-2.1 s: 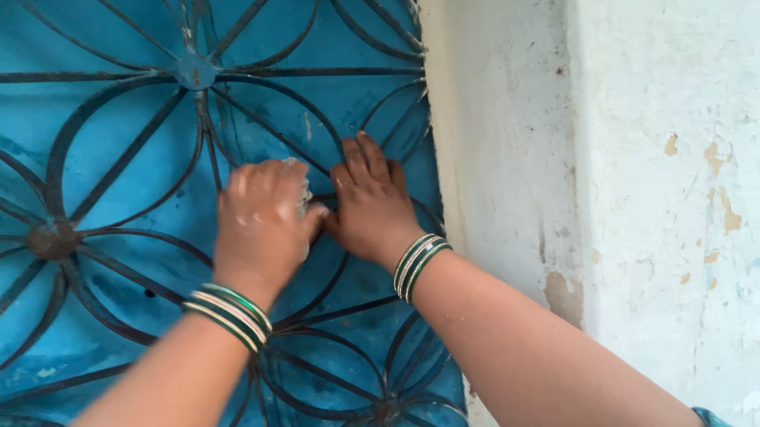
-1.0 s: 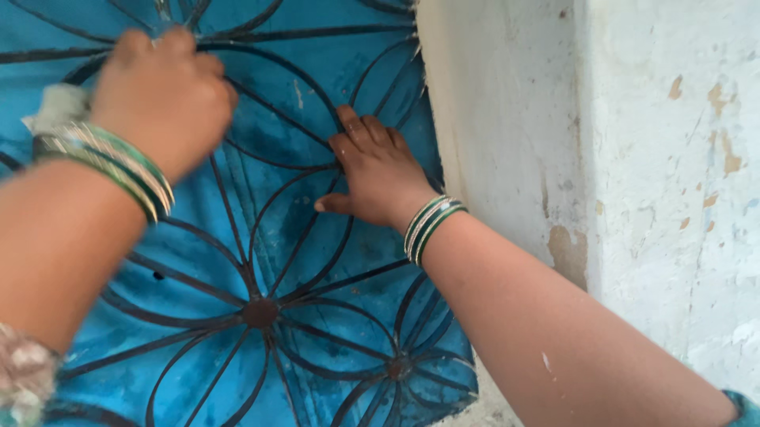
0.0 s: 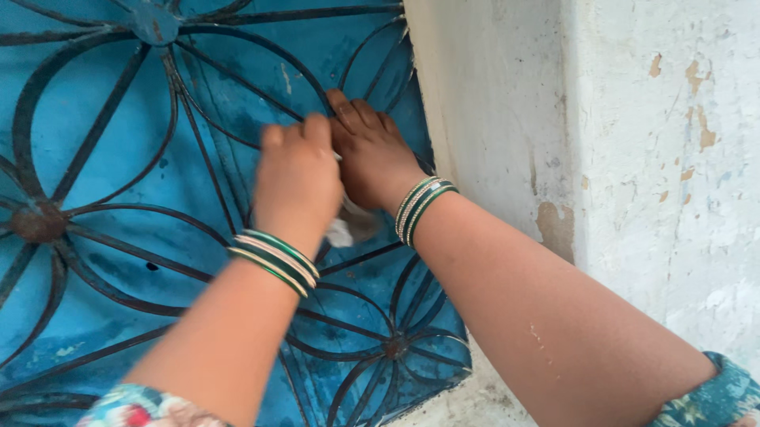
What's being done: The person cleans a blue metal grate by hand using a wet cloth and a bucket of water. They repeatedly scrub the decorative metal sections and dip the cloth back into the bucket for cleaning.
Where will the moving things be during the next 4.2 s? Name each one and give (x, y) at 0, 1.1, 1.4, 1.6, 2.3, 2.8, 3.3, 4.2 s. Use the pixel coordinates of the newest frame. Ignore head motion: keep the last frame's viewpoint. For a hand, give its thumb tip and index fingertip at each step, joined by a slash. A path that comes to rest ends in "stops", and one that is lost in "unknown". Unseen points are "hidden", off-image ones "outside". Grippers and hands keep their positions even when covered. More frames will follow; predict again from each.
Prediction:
grey wet cloth: (348, 223) (241, 149) (252, 147) (267, 159) (230, 173) (238, 206) (236, 193) (217, 229)
left hand: (315, 155)/(316, 137) (237, 152)/(215, 113) (274, 176)/(230, 134) (268, 195)/(265, 158) (194, 174)/(212, 168) (215, 202)/(221, 195) (205, 191)/(218, 186) (209, 173)/(208, 177)
right hand: (332, 177)/(321, 112) (316, 195)/(324, 123) stops

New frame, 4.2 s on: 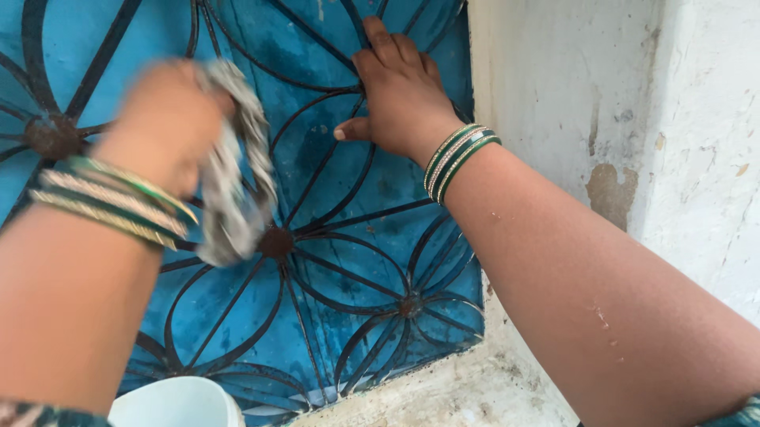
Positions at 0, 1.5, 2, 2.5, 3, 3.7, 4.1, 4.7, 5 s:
grey wet cloth: (237, 166) (289, 329) (313, 147) (349, 206) (362, 200) (321, 249) (391, 239) (321, 265) (357, 249)
left hand: (232, 104)/(230, 108) (295, 284)/(318, 263) (230, 169)/(236, 128) (231, 166)/(236, 130) (229, 162)/(233, 140) (222, 168)/(232, 143) (225, 162)/(232, 141) (228, 160)/(231, 139) (233, 157)/(236, 137)
right hand: (342, 138)/(356, 57) (319, 275)/(309, 281) (293, 191)/(296, 180) (331, 165)/(316, 149) (348, 154)/(322, 141) (303, 214)/(298, 211) (338, 151)/(313, 141) (309, 192)/(306, 186) (329, 183)/(315, 173)

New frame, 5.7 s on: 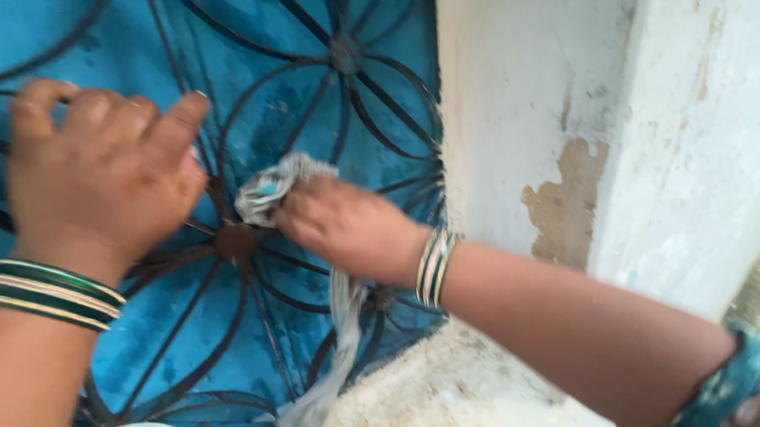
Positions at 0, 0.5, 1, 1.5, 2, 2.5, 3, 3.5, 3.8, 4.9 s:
grey wet cloth: (297, 208) (284, 177) (352, 246) (359, 240) (296, 254) (404, 187) (425, 188) (397, 286) (364, 194) (455, 258)
left hand: (182, 144)/(182, 115) (179, 152)/(186, 120) (174, 143)/(180, 119) (163, 147)/(177, 121) (163, 157)/(171, 133) (282, 243)/(309, 191) (277, 238)/(297, 197) (277, 239)/(296, 199) (281, 237)/(299, 197) (287, 249)/(302, 200)
right hand: (317, 227)/(291, 206) (296, 219)/(285, 211) (339, 187)/(324, 168) (354, 157)/(337, 141) (311, 276)/(273, 239) (403, 206)/(378, 186) (434, 194)/(409, 178) (414, 211)/(381, 187) (382, 239)/(356, 204) (434, 216)/(420, 207)

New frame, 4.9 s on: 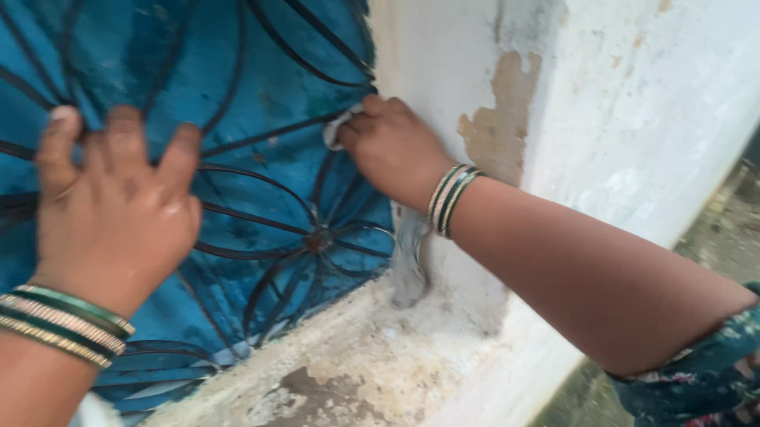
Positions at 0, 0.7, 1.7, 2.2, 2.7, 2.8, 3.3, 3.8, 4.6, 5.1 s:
grey wet cloth: (386, 196) (353, 142) (358, 147) (385, 237) (378, 253) (398, 250) (390, 275) (385, 264) (322, 246) (168, 265)
left hand: (172, 188)/(182, 128) (246, 156)/(272, 111) (249, 134)/(211, 98) (251, 134)/(208, 102) (244, 143)/(214, 109) (237, 151)/(214, 117) (229, 153)/(213, 121) (238, 142)/(216, 104) (295, 258)/(268, 222) (99, 271)/(108, 249)
right hand: (362, 150)/(347, 140) (351, 169)/(337, 157) (355, 162)/(337, 152) (355, 170)/(333, 157) (370, 232)/(352, 219) (375, 196)/(359, 187) (351, 220)/(339, 211) (352, 224)/(343, 214) (331, 241)/(293, 194) (249, 177)/(254, 176)

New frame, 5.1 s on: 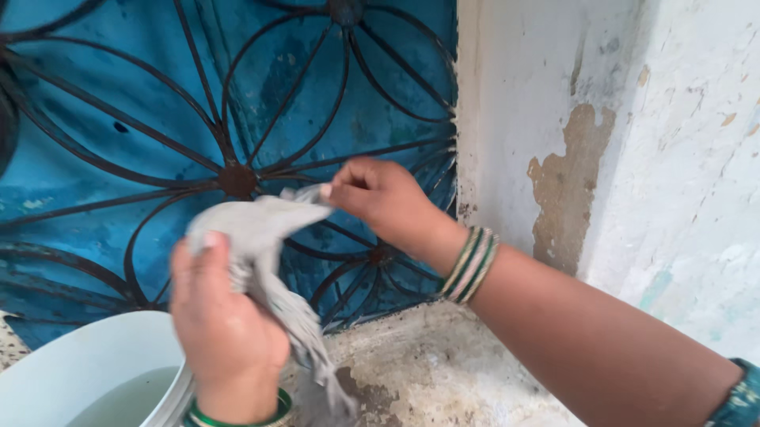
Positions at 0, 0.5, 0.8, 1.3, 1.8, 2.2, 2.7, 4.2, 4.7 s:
grey wet cloth: (261, 249) (315, 211) (280, 246) (360, 241) (370, 241) (289, 200) (339, 255) (332, 256) (343, 264)
left hand: (219, 243)/(227, 230) (322, 252)/(323, 211) (286, 215)/(283, 197) (354, 254)/(353, 242) (369, 269)/(374, 243) (296, 229)/(294, 209) (346, 298)/(353, 246) (312, 282)/(322, 247) (337, 304)/(346, 252)
right hand: (332, 192)/(336, 191) (338, 187)/(335, 151) (341, 186)/(340, 155) stops

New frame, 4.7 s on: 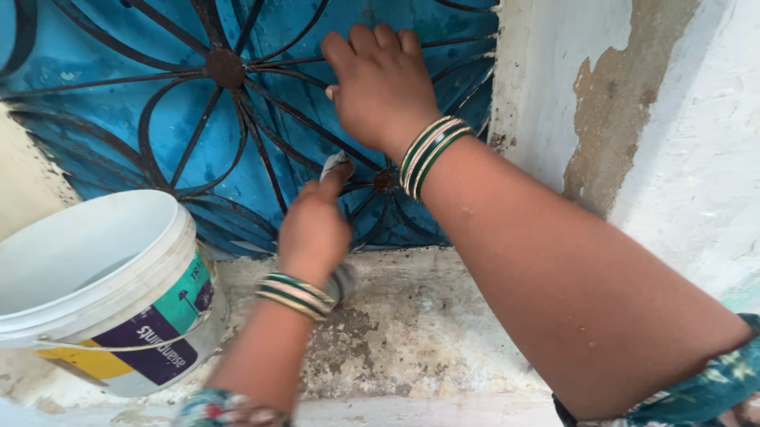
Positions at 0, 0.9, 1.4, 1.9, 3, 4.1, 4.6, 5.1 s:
grey wet cloth: (337, 178) (318, 271) (317, 283) (349, 234) (356, 223) (347, 239) stops
left hand: (324, 217)/(342, 165) (314, 239)/(312, 200) (309, 263)/(299, 228) (354, 234)/(352, 196) (351, 242)/(356, 203) (351, 264)/(362, 232) (350, 264)/(358, 238) (351, 260)/(355, 245)
right hand: (336, 88)/(332, 46) (372, 139)/(344, 86) (373, 136)/(341, 85) (375, 139)/(346, 89) (376, 137)/(346, 91) (392, 190)/(384, 165) (398, 189)/(382, 166) (399, 188)/(381, 166)

